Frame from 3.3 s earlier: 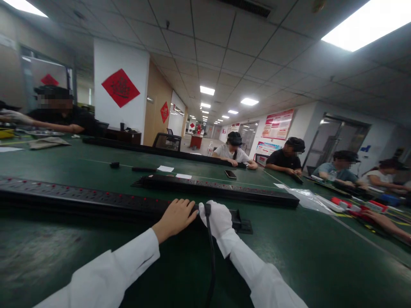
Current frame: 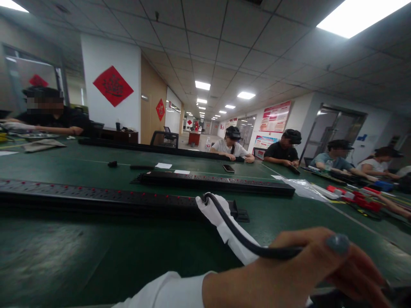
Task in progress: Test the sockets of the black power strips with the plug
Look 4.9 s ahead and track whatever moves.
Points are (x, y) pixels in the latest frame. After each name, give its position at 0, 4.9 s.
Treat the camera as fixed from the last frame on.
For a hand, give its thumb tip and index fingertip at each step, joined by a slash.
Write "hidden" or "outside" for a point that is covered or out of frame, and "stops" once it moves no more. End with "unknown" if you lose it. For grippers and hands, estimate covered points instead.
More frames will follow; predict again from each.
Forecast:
left hand: (330, 252)/(382, 301) (201, 201)/(200, 195)

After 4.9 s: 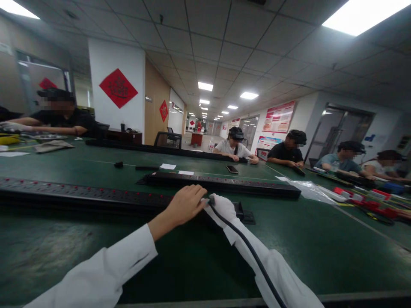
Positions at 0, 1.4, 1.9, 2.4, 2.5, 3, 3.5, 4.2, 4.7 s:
long black power strip: (127, 199) (124, 202) (121, 204) (124, 202) (122, 202) (122, 203) (120, 202) (118, 201) (117, 204)
left hand: (207, 203)/(207, 197) (192, 203)/(187, 200) stops
right hand: (204, 201)/(211, 202) (203, 199)/(212, 203) (204, 201)/(211, 204) (223, 219)/(216, 212) (259, 255)/(241, 239) (206, 199)/(203, 198) stops

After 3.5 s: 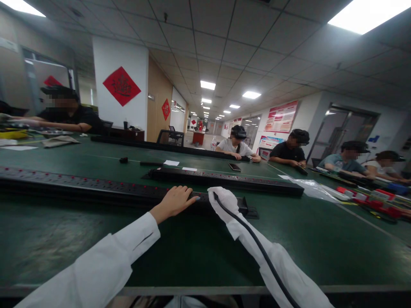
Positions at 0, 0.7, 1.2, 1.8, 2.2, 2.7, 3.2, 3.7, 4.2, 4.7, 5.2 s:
black plug with cable: (216, 197) (215, 196) (215, 199) (214, 195) (216, 196) (216, 195) (214, 195) (216, 196) (232, 197) stops
long black power strip: (130, 192) (128, 191) (127, 194) (124, 193) (127, 194) (127, 195) (125, 192) (132, 193) (139, 195) stops
left hand: (197, 198)/(192, 194) (197, 198)/(191, 194) (197, 198)/(191, 194) (198, 198)/(192, 194) (199, 198)/(192, 194) (199, 197)/(192, 194) (199, 197)/(192, 194) (198, 197)/(192, 193) (207, 207)/(205, 192) (211, 210)/(212, 193) (211, 211)/(214, 195)
right hand: (212, 193)/(209, 191) (212, 194)/(208, 190) (212, 193)/(208, 190) (209, 193)/(209, 194) (207, 196)/(215, 198) (208, 193)/(217, 185) (207, 194)/(211, 197) (209, 195)/(215, 200) (223, 197)/(227, 199) (223, 192)/(223, 185) (224, 190)/(222, 190)

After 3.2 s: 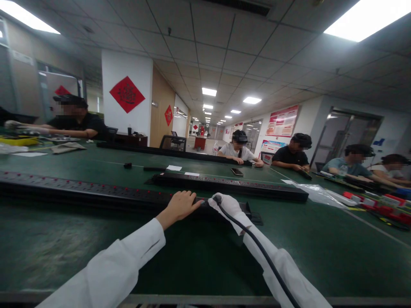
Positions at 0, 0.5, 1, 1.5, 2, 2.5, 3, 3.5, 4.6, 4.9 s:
black plug with cable: (218, 200) (220, 201) (235, 203) (234, 202) (235, 202) (235, 200) (238, 192) (228, 198) stops
long black power strip: (132, 198) (137, 200) (145, 201) (146, 201) (146, 200) (144, 199) stops
left hand: (202, 202)/(195, 200) (202, 203)/(195, 199) (211, 213)/(209, 198) (214, 216)/(215, 199) stops
right hand: (211, 200)/(214, 203) (213, 200)/(218, 206) (226, 202)/(230, 205) (227, 198)/(226, 191) (227, 196)/(225, 196) (229, 191)/(226, 192) (231, 183)/(225, 187) (220, 193)/(219, 197) stops

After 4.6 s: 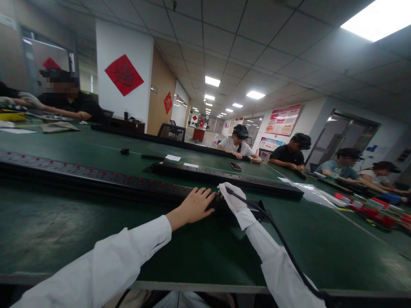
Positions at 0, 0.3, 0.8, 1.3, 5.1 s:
black plug with cable: (229, 191) (228, 191) (226, 193) (221, 195) (223, 199)
right hand: (222, 186)/(219, 188) (222, 187)/(219, 190) (220, 187)/(219, 188) (215, 188)/(217, 189) (392, 260)/(364, 245)

